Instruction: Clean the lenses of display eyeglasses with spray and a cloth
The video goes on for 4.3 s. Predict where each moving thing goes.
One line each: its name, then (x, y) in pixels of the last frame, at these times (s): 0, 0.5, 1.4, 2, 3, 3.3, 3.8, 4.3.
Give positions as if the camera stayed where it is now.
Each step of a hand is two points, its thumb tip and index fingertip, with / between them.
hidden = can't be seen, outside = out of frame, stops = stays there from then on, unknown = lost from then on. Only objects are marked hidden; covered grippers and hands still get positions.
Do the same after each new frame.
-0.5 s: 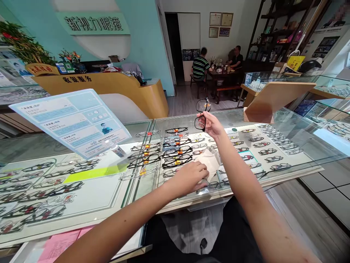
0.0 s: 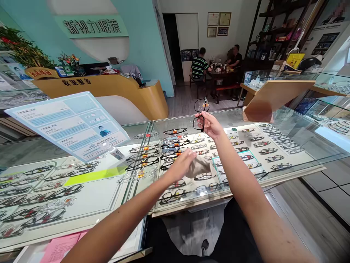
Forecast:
black-framed eyeglasses: (200, 114) (202, 120) (201, 121) (196, 118) (184, 122) stops
beige cleaning cloth: (197, 165) (190, 157) (177, 141) (175, 133) (175, 138) (178, 139) stops
right hand: (201, 112)/(202, 115) (207, 118)/(206, 121) (205, 120)/(205, 123) (199, 116)/(198, 118) (185, 122)/(186, 124) (181, 124)/(182, 127) (183, 123)/(182, 127) (183, 123)/(184, 125)

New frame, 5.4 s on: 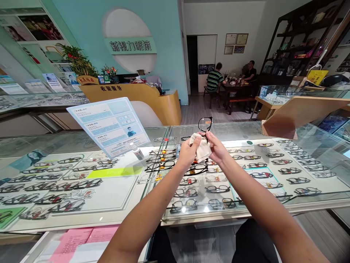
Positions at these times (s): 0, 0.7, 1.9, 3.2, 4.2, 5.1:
black-framed eyeglasses: (205, 133) (202, 131) (201, 138) (198, 139) (197, 141) (203, 142)
beige cleaning cloth: (201, 147) (197, 143) (193, 140) (192, 142) (192, 143) (189, 145)
left hand: (203, 138)/(204, 139) (197, 134)/(200, 135) (200, 140)/(197, 132) (199, 142)/(194, 137) (187, 129)/(189, 135) (205, 147)/(196, 126)
right hand: (206, 133)/(205, 135) (204, 134)/(204, 135) (202, 139)/(202, 143) (199, 141)/(200, 147) (196, 145)/(197, 149) (208, 139)/(210, 145)

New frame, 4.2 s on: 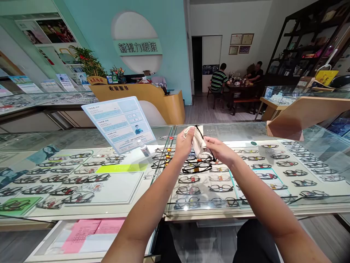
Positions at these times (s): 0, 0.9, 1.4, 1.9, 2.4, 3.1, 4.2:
black-framed eyeglasses: (202, 139) (208, 140) (203, 109) (190, 80) (195, 83) (199, 84) (197, 86)
beige cleaning cloth: (197, 140) (195, 142) (178, 119) (156, 100) (161, 102) (168, 103) (166, 102)
left hand: (193, 127)/(194, 133) (209, 144)/(201, 124) (201, 118)/(178, 97) (186, 91)/(154, 69) (189, 96)/(166, 77) (192, 95)/(172, 80) (192, 95)/(171, 75)
right hand: (202, 141)/(202, 146) (213, 136)/(214, 143) (230, 115)/(239, 101) (211, 99)/(230, 64) (214, 97)/(227, 69) (218, 96)/(228, 67) (214, 99)/(220, 78)

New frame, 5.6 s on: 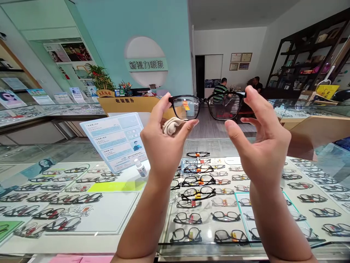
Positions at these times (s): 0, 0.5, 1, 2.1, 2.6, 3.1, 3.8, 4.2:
black-framed eyeglasses: (204, 106) (205, 107) (201, 104) (206, 107) (213, 111) (215, 112) (211, 115) (210, 112)
beige cleaning cloth: (172, 127) (170, 129) (167, 124) (175, 125) (183, 130) (184, 129) (178, 130) (181, 128)
left hand: (199, 120)/(173, 94) (201, 121)/(170, 94) (193, 115)/(172, 97) (199, 118)/(176, 94) (207, 124)/(172, 94) (210, 125)/(178, 95) (206, 125)/(176, 103) (200, 115)/(185, 109)
right hand: (231, 125)/(247, 86) (232, 116)/(234, 96) (238, 117)/(235, 93) (247, 114)/(242, 92) (254, 106)/(246, 101) (256, 104)/(249, 101) (247, 106)/(241, 108) (258, 104)/(241, 106)

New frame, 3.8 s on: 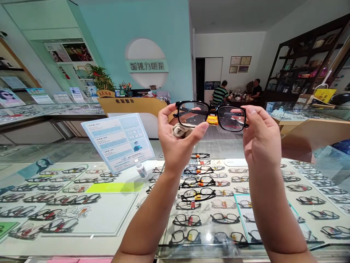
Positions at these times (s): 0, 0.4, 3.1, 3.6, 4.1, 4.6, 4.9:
black-framed eyeglasses: (213, 116) (212, 114) (167, 164) stops
beige cleaning cloth: (181, 131) (184, 129) hidden hidden (154, 207) hidden hidden
clear-framed eyeglasses: hidden hidden (168, 156) (170, 149) (202, 152) (204, 154) (204, 155)
left hand: (208, 126)/(179, 105) (203, 116)/(187, 111) unknown
right hand: (248, 108)/(241, 110) (258, 106)/(242, 109) (172, 154)/(173, 154) (172, 149)/(172, 150) (211, 158)/(203, 157) (212, 161)/(206, 159) (212, 160)/(206, 158)

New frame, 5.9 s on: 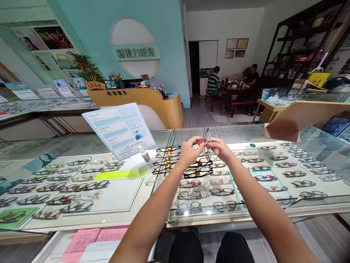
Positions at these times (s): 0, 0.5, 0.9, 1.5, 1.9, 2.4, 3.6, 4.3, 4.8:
small white spray bottle: (145, 155) (145, 155) (145, 155) (145, 155) (144, 154) (142, 152) (173, 107) (190, 117) (199, 122)
beige cleaning cloth: hidden hidden hidden hidden (144, 149) hidden (172, 131) hidden hidden
clear-framed eyeglasses: (207, 142) (206, 144) (218, 131) (227, 128) (239, 126) (242, 128) (213, 112) (200, 112) (213, 104)
left hand: (203, 144)/(204, 140) (187, 137)/(193, 133) (205, 145)/(209, 140) (203, 141)/(201, 136) (150, 143)/(142, 139) (148, 155)/(144, 156) (184, 120)/(180, 117) (193, 101)/(192, 123) (204, 112)/(194, 130)
right hand: (208, 144)/(209, 144) (211, 147)/(211, 149) (220, 132)/(218, 135) (227, 130)/(225, 132) (240, 128)/(238, 129) (245, 131)/(242, 132) (215, 113)/(214, 115) (201, 113)/(201, 117) (214, 103)/(211, 106)

